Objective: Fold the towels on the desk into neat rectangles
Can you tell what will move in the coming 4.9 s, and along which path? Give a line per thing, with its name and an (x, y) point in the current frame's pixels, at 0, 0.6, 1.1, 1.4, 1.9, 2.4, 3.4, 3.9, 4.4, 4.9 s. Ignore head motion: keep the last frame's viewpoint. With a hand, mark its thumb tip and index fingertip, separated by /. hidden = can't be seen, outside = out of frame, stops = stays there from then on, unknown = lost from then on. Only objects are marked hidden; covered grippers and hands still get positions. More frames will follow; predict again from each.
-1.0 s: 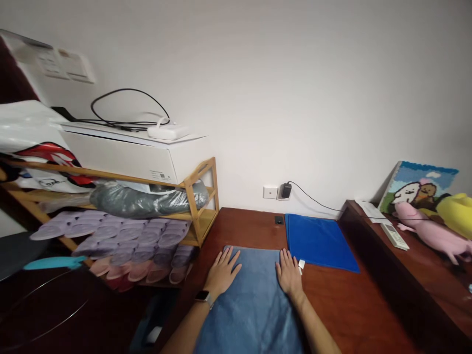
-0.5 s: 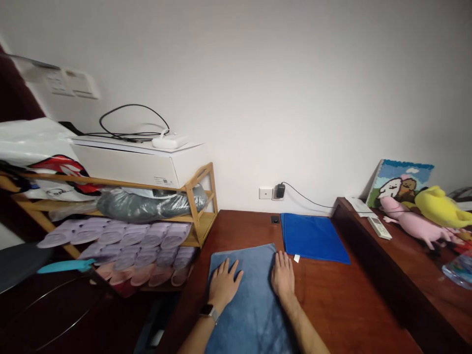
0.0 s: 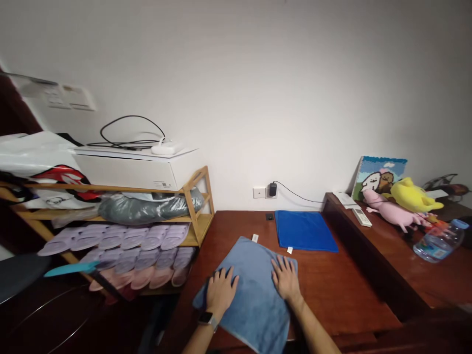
gray-blue towel: (251, 290) (260, 295) (257, 293) (258, 291) (261, 294) (257, 298) (260, 293) stops
left hand: (234, 277)/(231, 270) (243, 272)/(242, 263) (242, 263)/(242, 251) (245, 261)/(247, 249) (239, 261)/(240, 250) (235, 271)/(235, 259) (253, 315)/(256, 295) (253, 311)/(258, 291) (227, 310)/(230, 291) (219, 320)/(224, 296)
right hand: (274, 273)/(272, 261) (279, 265)/(285, 255) (276, 260)/(281, 249) (278, 258)/(285, 248) (286, 260)/(290, 251) (285, 267)/(287, 256) (265, 311)/(265, 291) (256, 309)/(256, 291) (275, 308)/(278, 288) (290, 309)/(293, 292)

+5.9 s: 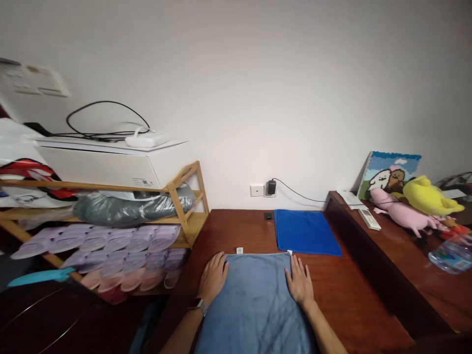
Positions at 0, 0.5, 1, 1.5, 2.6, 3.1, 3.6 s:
gray-blue towel: (256, 302) (251, 305) (254, 306) (259, 318) (259, 306) (293, 318) (316, 205)
left hand: (227, 264)/(227, 256) (225, 271)/(226, 258) (226, 281)/(227, 265) (225, 282)/(228, 273) (220, 279)/(222, 279) (244, 267)/(244, 262) (283, 178)/(281, 183)
right hand: (286, 270)/(291, 257) (280, 273)/(285, 259) (286, 285)/(291, 271) (302, 300)/(303, 283) (288, 266)/(286, 263) (347, 267)/(341, 264) unknown

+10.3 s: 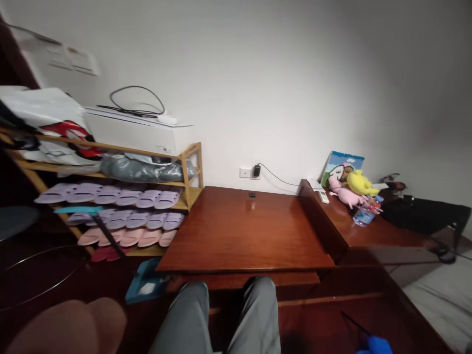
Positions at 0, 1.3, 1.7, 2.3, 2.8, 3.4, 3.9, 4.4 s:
stack of blue towels: (376, 346) (228, 229) (226, 226) (220, 191) stops
bright blue towel: hidden (227, 241) (224, 238) (219, 199) (221, 199) (217, 211) (211, 218) (234, 203)

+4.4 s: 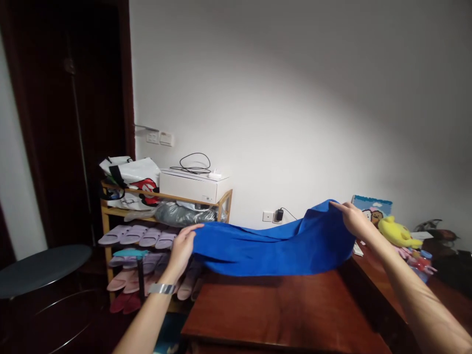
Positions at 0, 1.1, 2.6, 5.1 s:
bright blue towel: (271, 251) (274, 295) stops
right hand: (343, 210)/(331, 203) (310, 316)/(306, 306) (276, 279)/(275, 271) (331, 309)/(335, 301)

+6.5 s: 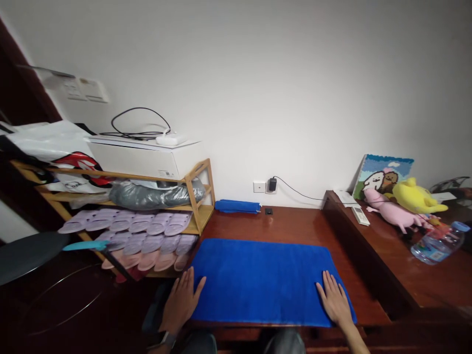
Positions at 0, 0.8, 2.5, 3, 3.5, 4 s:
bright blue towel: (264, 279) (264, 279) (257, 274) (254, 277) (250, 281) (227, 284)
left hand: (203, 286)/(209, 274) (218, 248)/(211, 236) (327, 297)/(327, 295) unknown
right hand: (317, 285)/(322, 272) (307, 251)/(314, 243) (327, 245)/(327, 244) unknown

